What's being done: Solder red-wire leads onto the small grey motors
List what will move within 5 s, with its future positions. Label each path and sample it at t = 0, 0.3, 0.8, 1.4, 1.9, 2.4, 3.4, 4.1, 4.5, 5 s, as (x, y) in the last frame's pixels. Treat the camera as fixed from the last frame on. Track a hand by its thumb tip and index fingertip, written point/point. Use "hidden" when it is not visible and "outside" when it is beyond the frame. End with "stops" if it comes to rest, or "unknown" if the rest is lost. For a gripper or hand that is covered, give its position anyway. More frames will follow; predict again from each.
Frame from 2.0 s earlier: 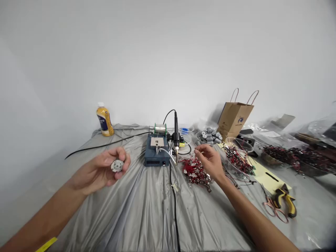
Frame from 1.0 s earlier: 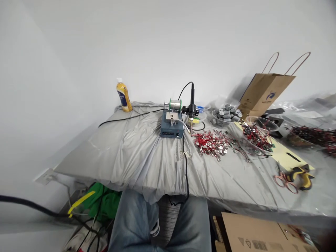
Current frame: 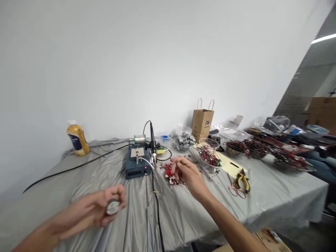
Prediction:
small grey motor: hidden (136, 191) (136, 183) (137, 180) (134, 177) (134, 177) (138, 181) (151, 176) stops
red wire lead with metal tab: (170, 164) (167, 144) (168, 154) (166, 156) (168, 155) (172, 156) (163, 165) (161, 171) stops
right hand: (179, 161)/(174, 159) (174, 143)/(172, 143) (171, 150)/(173, 151) (170, 152)/(172, 150) (171, 152)/(172, 151) (175, 152)/(174, 152) (167, 164)/(168, 167) (168, 171)/(166, 171) (166, 174)/(165, 172) (166, 174)/(164, 172)

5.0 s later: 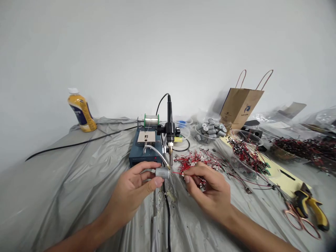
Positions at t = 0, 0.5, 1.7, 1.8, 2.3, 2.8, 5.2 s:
small grey motor: (162, 173) (163, 173) (163, 173) (163, 174) (163, 174) (163, 174) (156, 189)
red wire lead with metal tab: (177, 173) (178, 173) (177, 173) (177, 174) (177, 174) (177, 174) (175, 187)
left hand: (162, 177)/(160, 166) (163, 178)/(160, 167) (163, 179)/(161, 167) (163, 179)/(161, 167) (163, 178)/(161, 168) (163, 178)/(161, 168) (158, 188)/(155, 181)
right hand: (187, 178)/(184, 175) (187, 178)/(184, 176) (187, 177)/(183, 176) (187, 177)/(183, 176) (186, 179)/(183, 178) (186, 180)/(183, 179) (287, 174)/(278, 173)

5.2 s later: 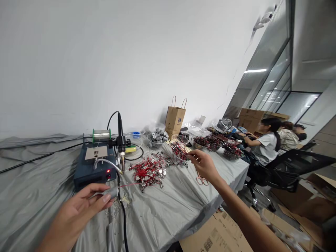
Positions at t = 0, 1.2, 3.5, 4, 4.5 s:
red wire lead with metal tab: (128, 185) (132, 191) hidden hidden (133, 193)
black and red wire lead with connector: hidden hidden (178, 184) (181, 181) (189, 158)
right hand: (189, 155)/(188, 156) (186, 145)/(186, 147) (186, 181)/(184, 181) (190, 175)/(183, 172) (195, 150)/(190, 148)

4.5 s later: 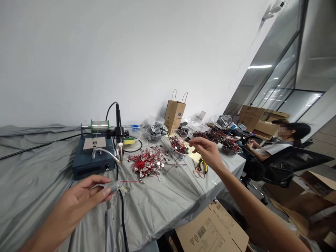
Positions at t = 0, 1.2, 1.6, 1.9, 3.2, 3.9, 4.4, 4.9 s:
small grey motor: (111, 187) (104, 180) (102, 180) (108, 176) (115, 170) stops
red wire lead with metal tab: (131, 182) (126, 176) (123, 175) hidden (130, 164) stops
black and red wire lead with connector: (188, 150) (151, 145) (152, 148) (150, 150) (132, 168) stops
left hand: (111, 186)/(109, 180) (104, 180)/(109, 175) (104, 178)/(106, 174) (109, 179)/(111, 171) (115, 173)/(113, 166) stops
right hand: (194, 143)/(189, 141) (148, 132)/(148, 131) (150, 137)/(151, 136) (148, 141)/(147, 141) (138, 163)/(137, 163) stops

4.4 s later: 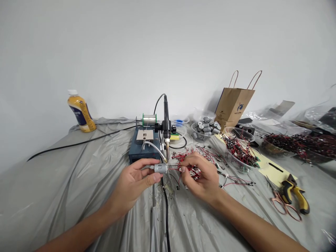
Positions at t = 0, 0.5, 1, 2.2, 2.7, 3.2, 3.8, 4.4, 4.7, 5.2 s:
small grey motor: (161, 168) (161, 168) (161, 168) (160, 168) (161, 169) (160, 170) (160, 172) (159, 173) (157, 185) (130, 221)
red wire lead with metal tab: (175, 169) (175, 169) (175, 169) (174, 170) (175, 170) (175, 170) (175, 173) (174, 175) (180, 189) (167, 219)
black and red wire lead with connector: (177, 173) (177, 173) (177, 173) (176, 174) (176, 174) (176, 175) (177, 177) (178, 180) (186, 198) (180, 234)
left hand: (161, 174)/(159, 162) (161, 174)/(159, 162) (162, 173)/(159, 162) (161, 173)/(159, 162) (161, 173)/(158, 163) (161, 173)/(158, 163) (162, 176)/(159, 166) (161, 177)/(160, 167) (156, 192)/(157, 172) (120, 236)/(128, 200)
right hand: (183, 168)/(182, 168) (183, 167)/(182, 168) (182, 168)/(182, 168) (182, 169)/(181, 169) (182, 170)/(181, 169) (182, 170)/(181, 170) (183, 171)/(181, 171) (185, 173)/(181, 172) (205, 201)/(195, 185) outside/(160, 229)

